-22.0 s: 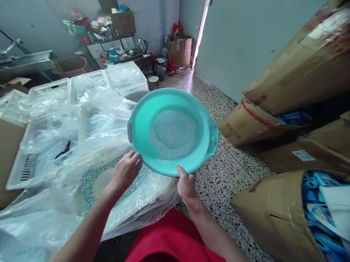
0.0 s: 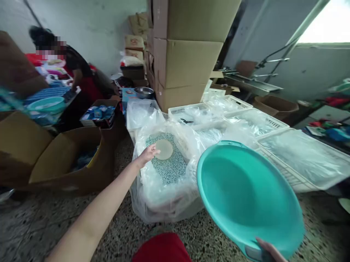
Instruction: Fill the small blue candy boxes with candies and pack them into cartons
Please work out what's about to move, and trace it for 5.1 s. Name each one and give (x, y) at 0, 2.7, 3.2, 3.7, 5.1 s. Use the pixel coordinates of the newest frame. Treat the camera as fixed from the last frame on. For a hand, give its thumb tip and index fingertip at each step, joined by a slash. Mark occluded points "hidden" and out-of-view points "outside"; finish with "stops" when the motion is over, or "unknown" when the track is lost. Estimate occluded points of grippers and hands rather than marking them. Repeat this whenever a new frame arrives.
turquoise plastic basin: hidden (152, 196) (158, 178) (154, 182) (160, 188)
yellow plastic bowl: (163, 149) (169, 150) (170, 126) (164, 155) (167, 158)
left hand: (160, 151)/(157, 146) (166, 143)/(169, 147) (166, 116)/(173, 120) (155, 152)/(155, 153) (170, 156)/(169, 159)

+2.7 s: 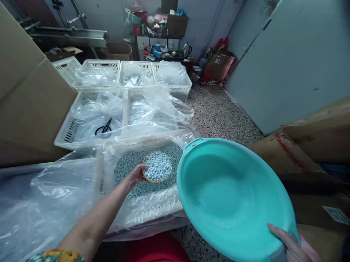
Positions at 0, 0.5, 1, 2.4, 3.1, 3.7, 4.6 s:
turquoise plastic basin: (232, 196) (219, 188) (223, 193) (216, 185) (218, 183) (225, 192) (220, 185)
yellow plastic bowl: (157, 167) (151, 155) (220, 174) (166, 171) (135, 159) (226, 175) (143, 178)
left hand: (148, 168)/(151, 165) (135, 157)/(139, 146) (201, 189)/(236, 189) (166, 167)/(167, 169) (121, 161)/(126, 156) (210, 194)/(229, 182) (148, 180)/(142, 169)
right hand: (264, 221)/(276, 213) (258, 202)/(255, 194) (259, 202)/(253, 191) (248, 190)/(253, 188) (253, 197)/(252, 189) (265, 198)/(255, 189) (249, 190)/(254, 189)

